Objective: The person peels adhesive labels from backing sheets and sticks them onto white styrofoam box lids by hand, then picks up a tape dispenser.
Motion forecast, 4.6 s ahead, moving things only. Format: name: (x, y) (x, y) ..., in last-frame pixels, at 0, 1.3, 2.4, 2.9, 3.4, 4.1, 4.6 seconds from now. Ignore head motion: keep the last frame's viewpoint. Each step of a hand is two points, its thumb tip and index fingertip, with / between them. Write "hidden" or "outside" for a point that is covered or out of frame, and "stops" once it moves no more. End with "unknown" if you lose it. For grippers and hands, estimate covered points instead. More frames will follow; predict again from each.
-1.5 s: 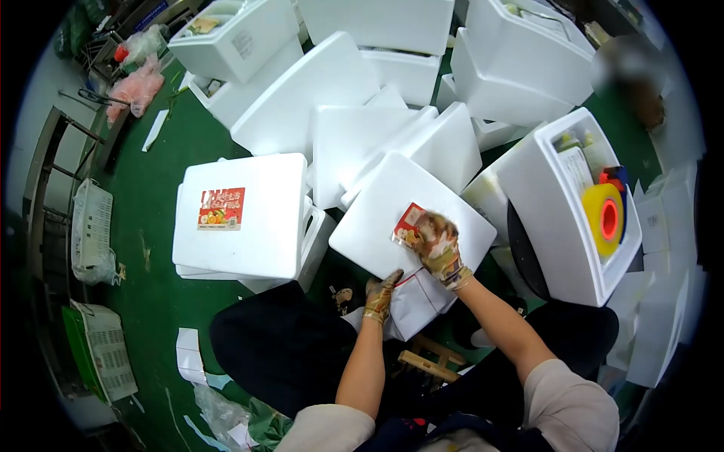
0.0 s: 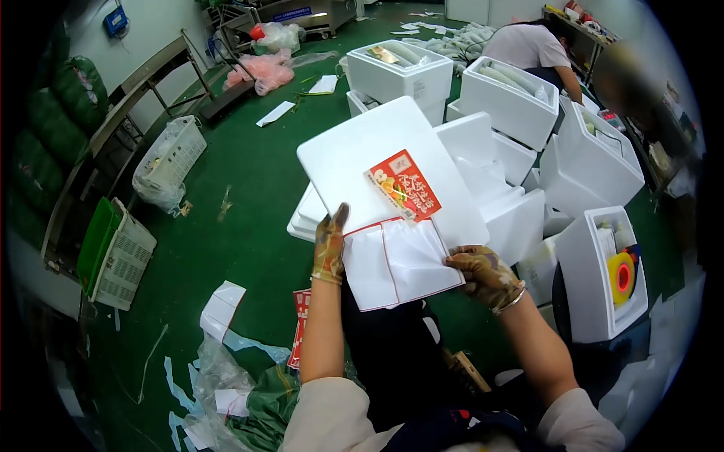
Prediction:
white styrofoam lid: (390, 181) (392, 219) (365, 196) stops
label backing sheet: (398, 262) (307, 189) (253, 340) (229, 351) stops
label backing sheet: hidden hidden (310, 329) (310, 324) (422, 253) (559, 293) (545, 307)
red adhesive label: (403, 186) (385, 186) (365, 187) stops
left hand: (342, 205)/(348, 211) (317, 206)/(323, 203) (292, 335)/(271, 331) (302, 323)/(294, 325) (383, 286)/(379, 275) (542, 273)/(538, 280) (552, 294)/(551, 290)
right hand: (445, 258)/(446, 261) (360, 127)/(359, 132) (480, 251)/(480, 247) (510, 274)/(509, 273) (477, 283)/(492, 227) (578, 278)/(582, 266) (557, 308)/(559, 296)

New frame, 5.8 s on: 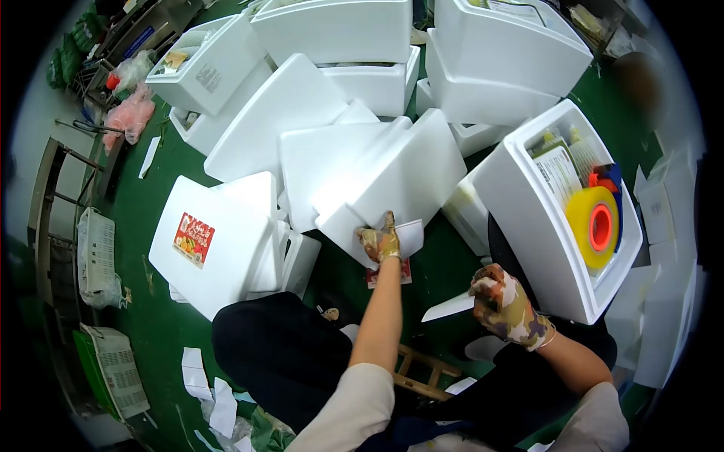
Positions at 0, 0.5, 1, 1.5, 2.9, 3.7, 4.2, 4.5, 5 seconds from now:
white styrofoam lid: (409, 181) (349, 243) (356, 370) (167, 324) (198, 254) stops
label backing sheet: (398, 246) (317, 351) (303, 442) (235, 430) (304, 375) (345, 369) (381, 370) (386, 377) (368, 301)
red adhesive label: (449, 307) (452, 313) (380, 351) (165, 303) (183, 252) stops
left hand: (390, 216)/(365, 231) (300, 277)/(295, 266) (253, 373)/(252, 343) (128, 370)/(139, 353) (319, 420)/(318, 407) (352, 410)/(344, 406) (385, 408)/(378, 393) (344, 398)/(348, 381) (341, 292)/(343, 285)
right hand: (478, 308)/(475, 296) (472, 324)/(475, 300) (349, 386)/(295, 339) (219, 335)/(221, 266) outside/(374, 448) (400, 444)/(410, 431) (431, 441)/(434, 430) (450, 443)/(448, 427) (443, 424)/(431, 425)

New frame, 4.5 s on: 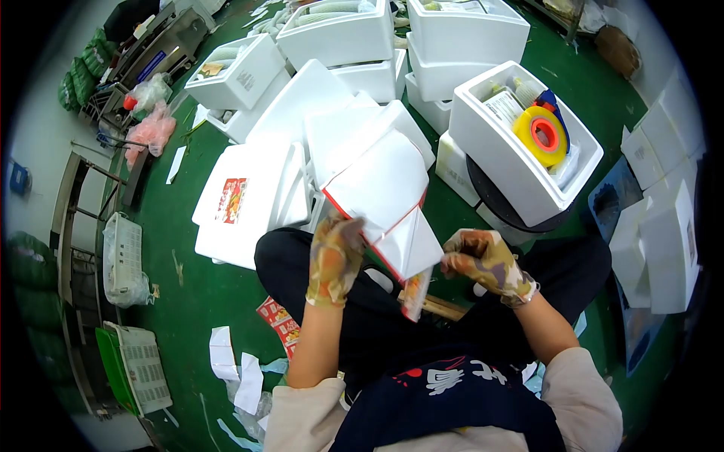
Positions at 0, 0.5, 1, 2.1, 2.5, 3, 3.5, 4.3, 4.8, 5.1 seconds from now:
white styrofoam lid: (402, 127) (402, 127) (367, 144) (223, 200) (240, 192) (235, 185) stops
label backing sheet: (387, 209) (381, 224) (408, 266) (279, 309) (315, 285) (317, 233) (356, 188) (375, 215) (245, 323) (213, 387)
red adhesive label: (416, 251) (413, 269) (397, 176) (215, 179) (230, 179) (222, 175) stops
red adhesive label: hidden hidden hidden hidden hidden hidden hidden (421, 242) (362, 275) (435, 196)
left hand: (359, 222)/(362, 213) (358, 211)/(359, 207) (375, 207)/(358, 218) (216, 264)/(215, 255) (236, 233)/(248, 222) (242, 241)/(258, 224) (364, 229)/(364, 220) (360, 241)/(361, 231) (208, 342)/(206, 338) (228, 274)/(206, 279)
right hand: (446, 261)/(443, 254) (446, 284)/(435, 279) (393, 168)/(389, 161) (310, 140)/(306, 103) (300, 214)/(298, 181) (313, 237)/(321, 224) (399, 228)/(407, 210) (422, 252)/(405, 234) (396, 271)/(392, 259) (417, 177)/(410, 166)

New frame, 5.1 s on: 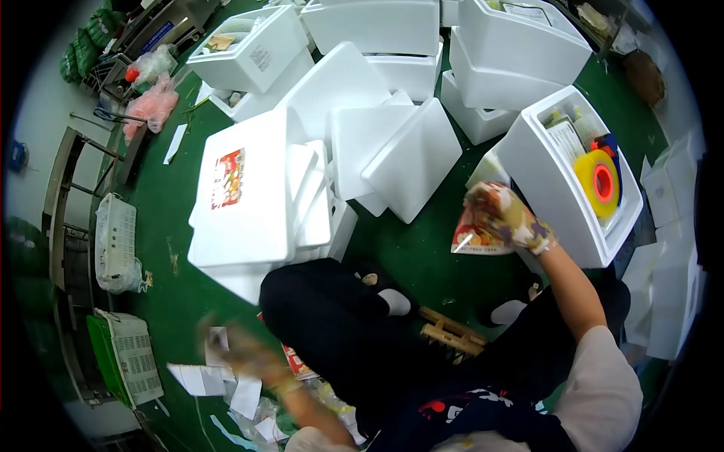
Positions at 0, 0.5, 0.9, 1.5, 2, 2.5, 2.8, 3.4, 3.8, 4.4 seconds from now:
white styrofoam lid: (413, 159) (420, 157) (417, 208) (284, 226) (225, 194) stops
label backing sheet: hidden hidden hidden hidden (271, 343) (295, 332) (296, 338) (342, 347) (436, 282) (457, 294)
red adhesive label: (480, 229) (466, 204) (421, 215) (301, 200) (210, 192) stops
left hand: (241, 324)/(212, 324) (404, 187)/(393, 186) (351, 259)/(348, 250) (243, 321)/(237, 301) (256, 333)/(246, 339) (292, 343)/(281, 349) (297, 345)/(291, 349) (356, 384)/(348, 383) (343, 277)/(360, 266) (448, 297)/(447, 291)
right hand: (478, 219)/(471, 205) (465, 194)/(455, 176) (425, 227)/(402, 196) (273, 262)/(259, 203) (445, 177)/(442, 163) (478, 242)/(481, 236) (471, 259)/(473, 251) (376, 311)/(362, 284) (511, 279)/(514, 266) (485, 292)/(475, 262)

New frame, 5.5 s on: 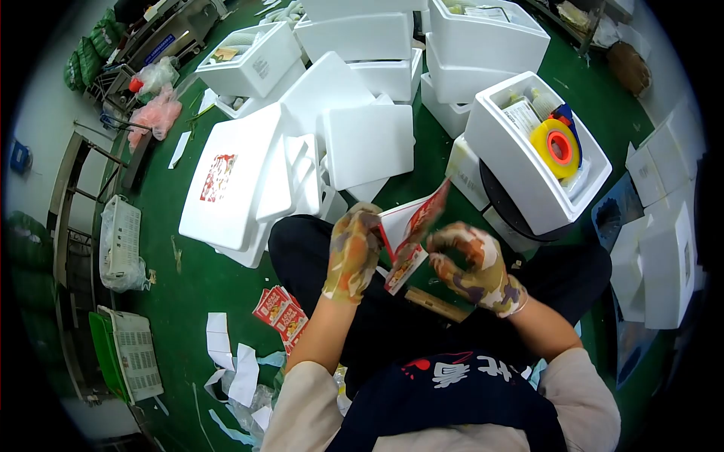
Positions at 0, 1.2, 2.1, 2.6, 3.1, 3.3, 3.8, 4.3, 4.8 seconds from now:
white styrofoam lid: (369, 145) (392, 149) (265, 214) (203, 193) stops
label backing sheet: (409, 232) (361, 206) (299, 343) (258, 264) (359, 204) (341, 192) (360, 181) (390, 211) (406, 211)
red adhesive label: hidden (449, 165) (262, 200) (192, 191) stops
left hand: (366, 215)/(373, 222) (356, 151)/(346, 152) (198, 283)/(207, 270) (186, 248)/(203, 250) (323, 231)/(329, 228) (349, 219)/(355, 220) (363, 221)/(364, 217) (376, 217)/(372, 202) (387, 210)/(390, 204)
right hand: (437, 257)/(433, 242) (446, 141)/(450, 128) (311, 192)/(318, 138) (295, 304)/(275, 231) (369, 156)/(374, 129) (378, 230)/(385, 218) (416, 232)/(416, 230) (409, 230)/(396, 215) (430, 234)/(419, 221)

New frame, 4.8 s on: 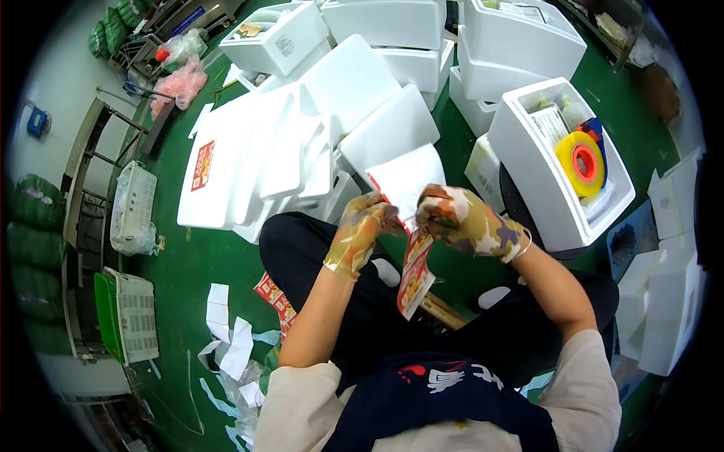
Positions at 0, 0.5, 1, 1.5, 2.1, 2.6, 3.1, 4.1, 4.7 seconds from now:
white styrofoam lid: (390, 130) (390, 130) (367, 103) (403, 161) (270, 193) (183, 201) stops
label backing sheet: (412, 209) (408, 206) (400, 208) (392, 281) (313, 326) (292, 253) (330, 215) (321, 214) (333, 219)
red adhesive label: hidden (456, 213) (425, 140) (448, 179) (292, 188) (176, 198) stops
left hand: (391, 206)/(395, 199) (383, 189)/(373, 194) (374, 184)/(373, 184) (381, 233)/(375, 225) (251, 285)/(260, 269) (235, 224)/(248, 216) (256, 195)/(276, 190) (335, 255)/(333, 247) (344, 266)/(340, 251)
right hand: (433, 238)/(422, 222) (474, 208)/(464, 194) (445, 148)/(431, 127) (432, 190)/(425, 169) (349, 170)/(356, 116) (346, 243)/(346, 188) (342, 267)/(338, 244) (362, 272)/(369, 263) (372, 292)/(382, 283)

